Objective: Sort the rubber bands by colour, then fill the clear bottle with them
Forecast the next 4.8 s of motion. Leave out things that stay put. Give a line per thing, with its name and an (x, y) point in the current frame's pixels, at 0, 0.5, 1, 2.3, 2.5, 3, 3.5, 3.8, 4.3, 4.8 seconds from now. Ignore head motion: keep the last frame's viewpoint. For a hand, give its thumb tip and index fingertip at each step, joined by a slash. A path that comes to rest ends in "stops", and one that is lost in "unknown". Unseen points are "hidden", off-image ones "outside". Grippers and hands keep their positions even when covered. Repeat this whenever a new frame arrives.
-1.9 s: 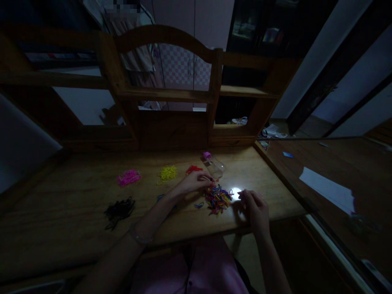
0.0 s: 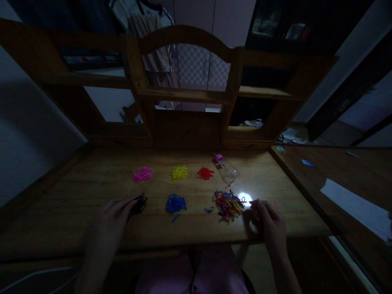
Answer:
right hand: (259, 203)/(253, 205) (251, 203)/(248, 202) (220, 191)/(218, 192) (231, 189)/(228, 187) (225, 193)/(225, 190) (235, 189)/(232, 187) (238, 191)/(234, 187) (235, 192)/(231, 187) (228, 194)/(224, 193) (234, 188)/(231, 184)

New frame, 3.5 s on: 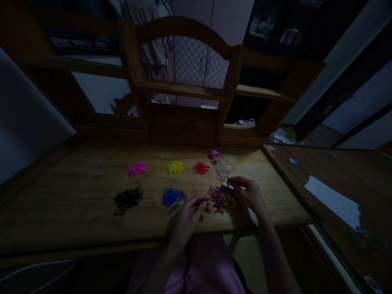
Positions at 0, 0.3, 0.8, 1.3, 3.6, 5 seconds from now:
right hand: (232, 184)/(228, 181) (230, 185)/(225, 181) (222, 188)/(219, 186) (228, 181)/(225, 178) (219, 205)/(213, 203) (223, 203)/(214, 196)

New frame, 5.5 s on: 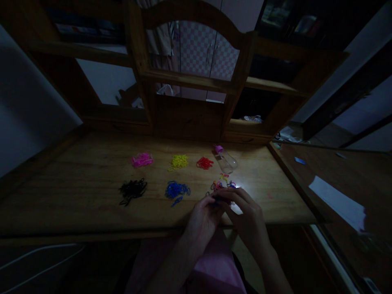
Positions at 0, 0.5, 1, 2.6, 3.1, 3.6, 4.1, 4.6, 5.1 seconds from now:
left hand: (217, 200)/(219, 192) (219, 198)/(220, 187) (216, 198)/(219, 189) (135, 188)/(132, 185) (208, 199)/(212, 195) (209, 197)/(210, 192) (220, 199)/(219, 196) (220, 195)/(220, 193) (221, 189)/(222, 191)
right hand: (225, 201)/(218, 194) (225, 202)/(216, 195) (228, 200)/(220, 192) (243, 194)/(240, 189) (230, 191)/(226, 192) (229, 195)/(226, 194) (236, 190)/(232, 191) (243, 184)/(241, 185) (238, 185)/(238, 180)

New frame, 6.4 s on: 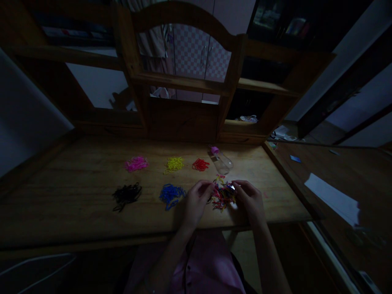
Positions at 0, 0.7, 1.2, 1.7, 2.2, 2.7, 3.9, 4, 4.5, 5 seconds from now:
left hand: (214, 185)/(214, 186) (209, 189)/(216, 186) (161, 177)/(170, 173) (189, 187)/(195, 187) (212, 196)/(217, 199) (208, 192)/(214, 196) (198, 188)/(206, 186) (198, 187)/(206, 185) (198, 187)/(205, 185) (195, 187)/(202, 182)
right hand: (236, 185)/(234, 184) (231, 190)/(226, 186) (243, 188)/(238, 187) (235, 199)/(236, 196) (238, 194)/(238, 195) (243, 192)/(241, 190) (223, 177)/(223, 179) (224, 174)/(225, 175) (219, 177)/(216, 178) (219, 175)/(220, 178)

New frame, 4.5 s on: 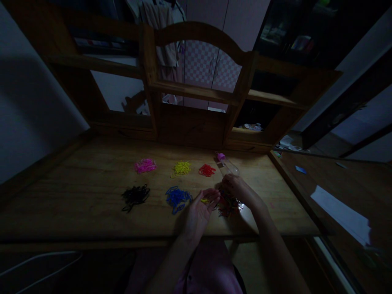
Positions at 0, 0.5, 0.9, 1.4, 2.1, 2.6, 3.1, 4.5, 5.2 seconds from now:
small bunch of yellow rubber bands: (205, 201) (203, 200) (209, 206) (212, 204) (214, 204) (213, 205) (217, 207) hidden hidden
left hand: (206, 193)/(213, 191) (203, 192)/(209, 187) (214, 191)/(221, 189) (212, 193)/(215, 194) (214, 194)/(220, 186) (215, 196)/(224, 187) (219, 197)/(225, 189) (165, 152)/(178, 151) (149, 201)/(159, 195)
right hand: (226, 183)/(223, 185) (227, 182)/(227, 184) (215, 202)/(211, 202) (218, 196)/(215, 195) (227, 199)/(223, 195) (222, 209)/(220, 207) (227, 209)/(221, 208) (223, 185)/(222, 182) (155, 156)/(153, 156)

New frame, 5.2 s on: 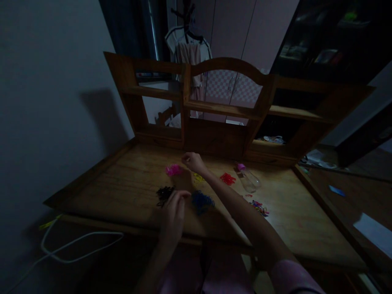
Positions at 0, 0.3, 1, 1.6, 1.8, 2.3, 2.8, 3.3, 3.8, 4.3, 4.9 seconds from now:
left hand: (182, 198)/(189, 194) (190, 190)/(195, 189) (241, 204)/(244, 203) (251, 211)/(257, 207) (249, 204)/(253, 204) (251, 213)/(251, 216) (237, 207)/(237, 204) (236, 207)/(242, 205) (223, 200)/(223, 203) (223, 201)/(226, 209) (226, 201)/(229, 206)
right hand: (184, 162)/(182, 161) (219, 163)/(216, 163) (279, 208)/(276, 206) (283, 213)/(279, 212) (283, 213)/(279, 212) (263, 209)/(258, 207) (266, 206)/(262, 202) (262, 210)/(259, 207) (260, 206)/(255, 201) (247, 199)/(243, 198) (248, 197)/(248, 198)

